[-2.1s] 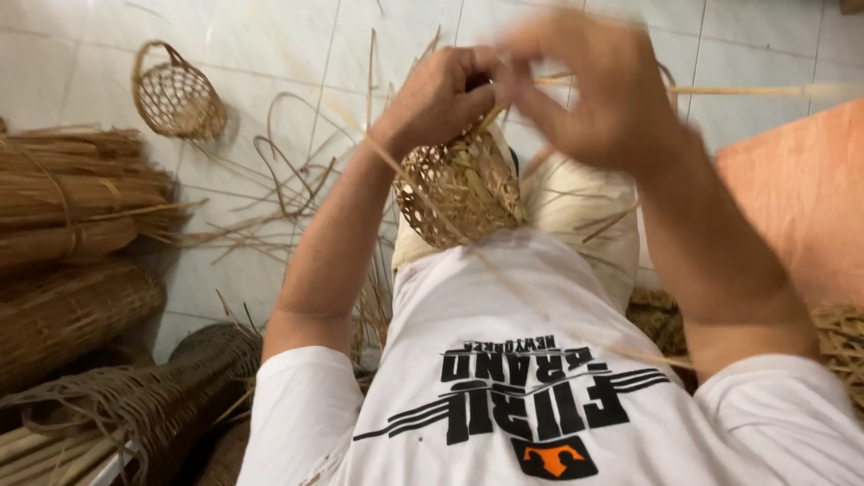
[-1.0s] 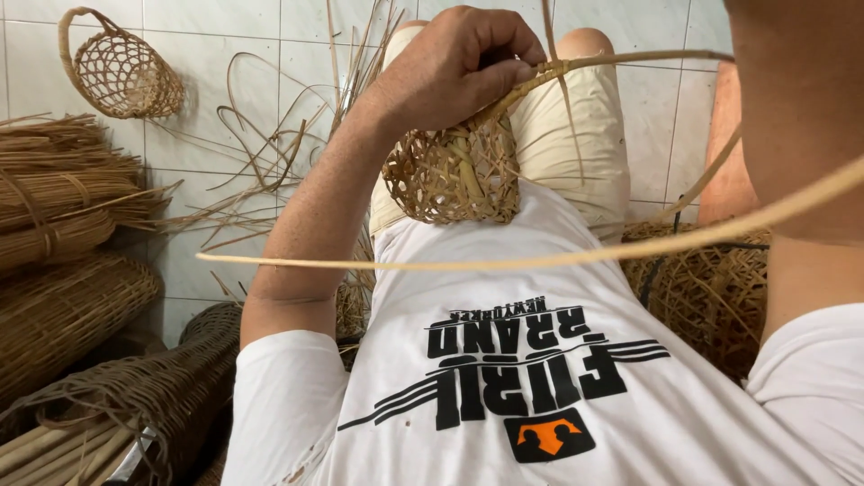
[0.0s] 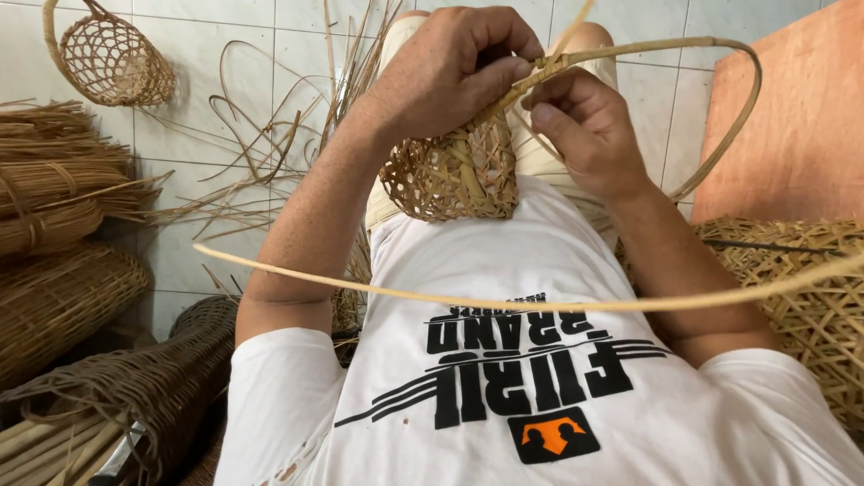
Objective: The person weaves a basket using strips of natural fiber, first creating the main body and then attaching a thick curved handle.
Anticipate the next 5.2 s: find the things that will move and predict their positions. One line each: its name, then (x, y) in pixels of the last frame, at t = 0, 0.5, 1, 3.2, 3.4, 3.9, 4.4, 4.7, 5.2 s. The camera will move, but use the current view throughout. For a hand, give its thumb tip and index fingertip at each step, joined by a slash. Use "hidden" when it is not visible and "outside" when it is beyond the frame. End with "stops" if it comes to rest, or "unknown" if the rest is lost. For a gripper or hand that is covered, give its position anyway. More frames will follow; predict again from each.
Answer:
long thin fiber strip: (607, 306) (521, 127) (546, 101) (492, 33) (484, 39) (559, 42) outside outside outside
thick curved cane handle: (740, 47) (742, 38) (732, 8) (706, 142) (722, 59) (645, 186) (725, 51) (754, 3) (654, 110)
left hand: (525, 63)/(533, 70) (532, 61)/(532, 69) (506, 41)/(513, 49) (527, 67)/(524, 76) (522, 84)/(506, 84) (525, 80)/(527, 88) (548, 75)/(544, 83) (555, 50)/(529, 68) (519, 54)/(530, 49)
right hand: (536, 111)/(532, 99) (542, 99)/(539, 97) (596, 130)/(559, 105) (534, 104)/(541, 56) (495, 92)/(515, 78) (541, 80)/(548, 88) (533, 11)/(553, 30) (532, 37)/(538, 2) (552, 50)/(540, 54)

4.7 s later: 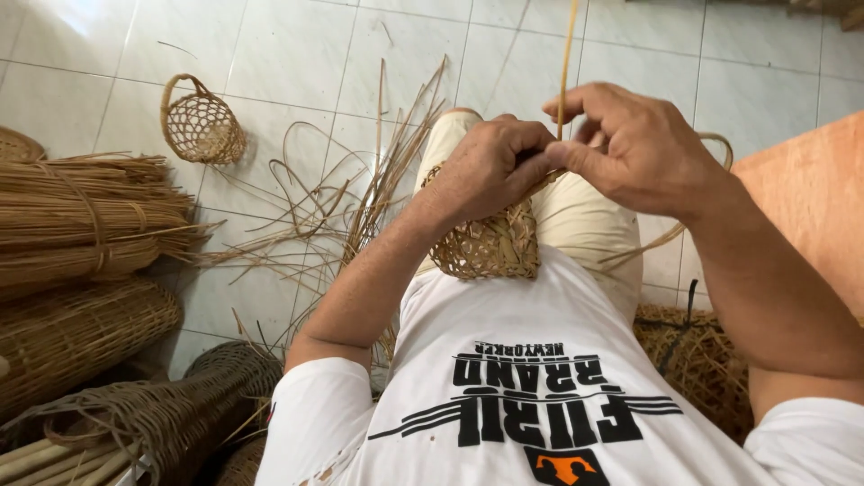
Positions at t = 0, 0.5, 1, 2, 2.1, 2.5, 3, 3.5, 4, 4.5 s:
small open-weave basket in progress: (486, 235) (484, 236) (481, 241) (485, 216) (487, 215) (490, 221) (495, 225) (491, 234) (484, 226) (480, 215)
long thin fiber strip: (564, 74) (577, 94) (648, 174) (687, 192) (675, 188) (574, 157) (576, 162) (578, 160) (581, 159) (573, 142)
thick curved cane handle: (721, 139) (653, 209) (567, 163) (564, 194) (564, 197) (563, 210) (571, 206) (598, 181) stops
left hand: (569, 159)/(549, 170) (541, 159)/(550, 155) (545, 168)/(555, 166) (568, 202)/(575, 196) (582, 211)/(591, 202) (574, 178)/(556, 179) (575, 175)/(567, 184) (570, 168)/(564, 178) (547, 182)/(556, 186) (534, 184)/(568, 179)
right hand: (552, 148)/(557, 124) (568, 157)/(558, 159) (573, 170)/(553, 170) (586, 194)/(592, 216) (589, 194)/(598, 217) (584, 198)/(588, 211) (590, 193)/(584, 195) (567, 200)/(566, 190) (567, 196)/(580, 193) (563, 203)/(571, 195)

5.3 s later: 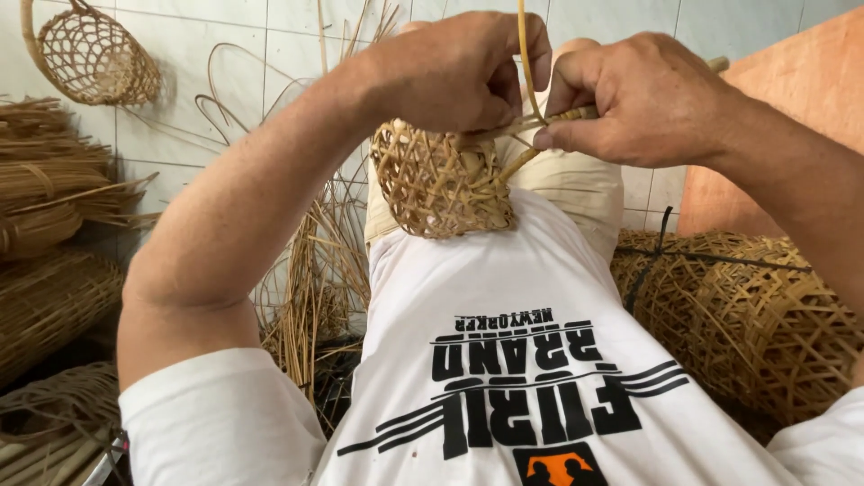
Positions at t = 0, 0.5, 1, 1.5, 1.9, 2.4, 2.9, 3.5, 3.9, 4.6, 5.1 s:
small open-weave basket in progress: (443, 173) (449, 186) (456, 189) (458, 172) (461, 174) (462, 177) (457, 180) (453, 179) (454, 180) (446, 186) (442, 189)
long thin fiber strip: (524, 57) (525, 64) (588, 85) (552, 71) (545, 69) (547, 67) (538, 86) (539, 95) (539, 91) (527, 93) (525, 79)
thick curved cane handle: (581, 113) (583, 116) (549, 155) (546, 159) (549, 159) (542, 161) (543, 168) (541, 167) (542, 165) (537, 164) (536, 157)
left hand: (506, 121)/(537, 92) (525, 135)/(542, 86) (526, 144)/(555, 122) (578, 107)/(550, 117) (577, 98)/(555, 109) (569, 105)/(554, 107) (524, 141)/(537, 109) (525, 147)/(512, 161) (532, 148)/(517, 160) (487, 198)/(488, 157) (516, 150)/(491, 153)
right hand: (542, 142)/(567, 124) (545, 143)/(566, 122) (575, 134)/(566, 143) (566, 137)/(569, 157) (563, 136)/(558, 153) (556, 140)/(568, 162) (557, 149)/(554, 160) (559, 149)/(556, 157) (564, 146)/(553, 148) (555, 140)/(564, 161) (557, 128)/(570, 152)

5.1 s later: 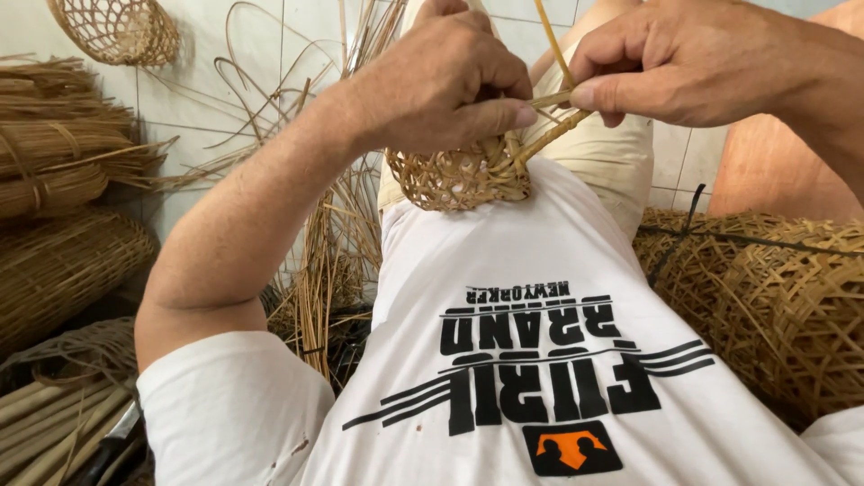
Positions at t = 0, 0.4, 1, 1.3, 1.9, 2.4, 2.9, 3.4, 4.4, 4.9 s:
small open-weave basket in progress: (458, 162) (464, 158) (468, 136) (471, 139) (457, 142) (462, 149) (465, 151) (465, 144) (475, 141) (468, 112)
long thin fiber strip: (552, 40) (528, 40) (527, 41) (531, 50) (512, 53) (526, 49) (515, 42) (498, 48) (508, 52) (522, 43)
thick curved cane handle: (560, 128) (549, 123) (549, 126) (548, 132) (537, 139) (547, 128) (549, 129) (715, 23) (724, 24) (548, 132)
left hand: (539, 119)/(511, 124) (519, 111)/(492, 122) (524, 102)/(507, 114) (517, 100)/(522, 97) (492, 107)/(488, 107) (506, 65)/(493, 69) (509, 122)/(463, 112) (512, 97)/(468, 110) (506, 52)/(493, 59) (539, 115)/(512, 126)
right hand: (585, 96)/(598, 124) (558, 101)/(561, 119) (559, 106)/(568, 123) (556, 111)/(569, 130) (549, 117)/(555, 134) (559, 104)/(568, 123) (557, 109)/(580, 119) (553, 120)/(580, 134) (555, 118)/(563, 128) (560, 110)/(562, 129)

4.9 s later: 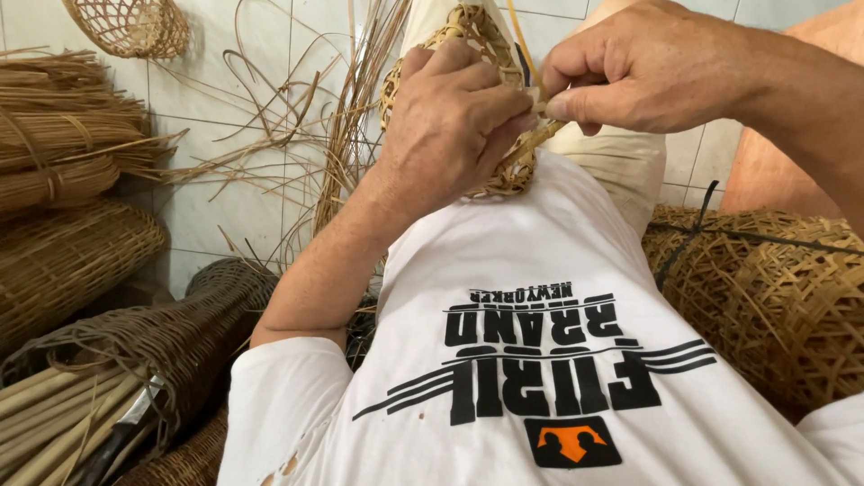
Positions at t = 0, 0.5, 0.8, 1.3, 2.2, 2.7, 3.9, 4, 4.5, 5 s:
long thin fiber strip: (521, 40) (522, 43) (516, 41) (527, 36) (548, 40) (552, 43) hidden hidden hidden (567, 88)
thick curved cane handle: (547, 131) (544, 133) (550, 130) (552, 127) (584, 100) (621, 81) (681, 35) (686, 38) (665, 28) (585, 6)
left hand: (537, 114)/(509, 126) (544, 106)/(527, 97) (548, 113)/(513, 92) (525, 96)/(541, 103) (533, 98)/(565, 81) (538, 93)/(562, 82) (539, 83)/(551, 67) (541, 85)/(552, 71) (525, 80)/(549, 64) (480, 62)/(497, 43)
right hand: (559, 109)/(561, 129) (546, 109)/(574, 127) (553, 109)/(563, 126) (561, 106)/(566, 122) (597, 84)/(558, 109) unknown

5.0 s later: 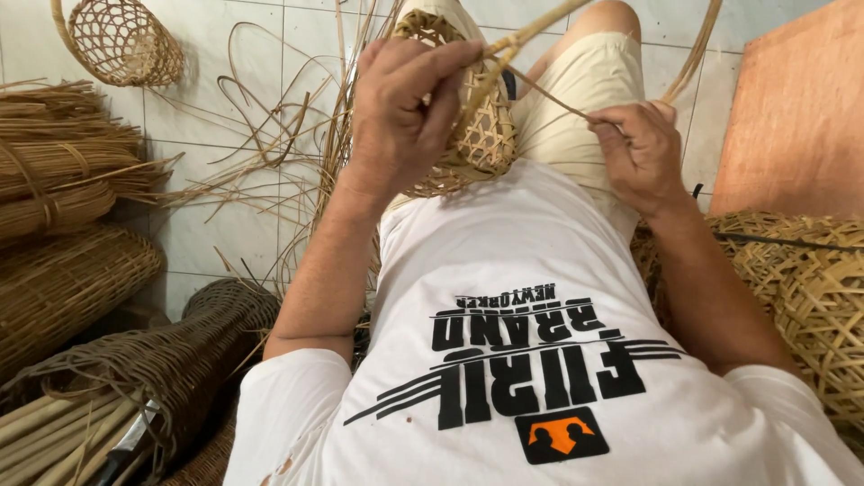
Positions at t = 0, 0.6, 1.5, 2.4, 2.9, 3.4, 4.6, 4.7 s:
small open-weave basket in progress: (456, 111) (452, 106) (452, 116) (435, 57) (443, 82) (434, 80) (454, 89) (455, 87)
long thin fiber strip: (547, 94) (585, 13) (615, 39) hidden hidden outside (500, 4) (515, 4)
thick curved cane handle: (553, 16) outside (571, 1) outside outside outside outside outside
left hand: (458, 71)/(473, 54) (426, 56)/(441, 36) (442, 74)/(467, 55) (408, 47)/(440, 19) (422, 54)/(451, 31) (406, 49)/(435, 22) (422, 56)/(450, 29) (420, 54)/(447, 27)
right hand: (591, 124)/(587, 122) (587, 38)/(579, 24) (615, 22)/(619, 25) unknown

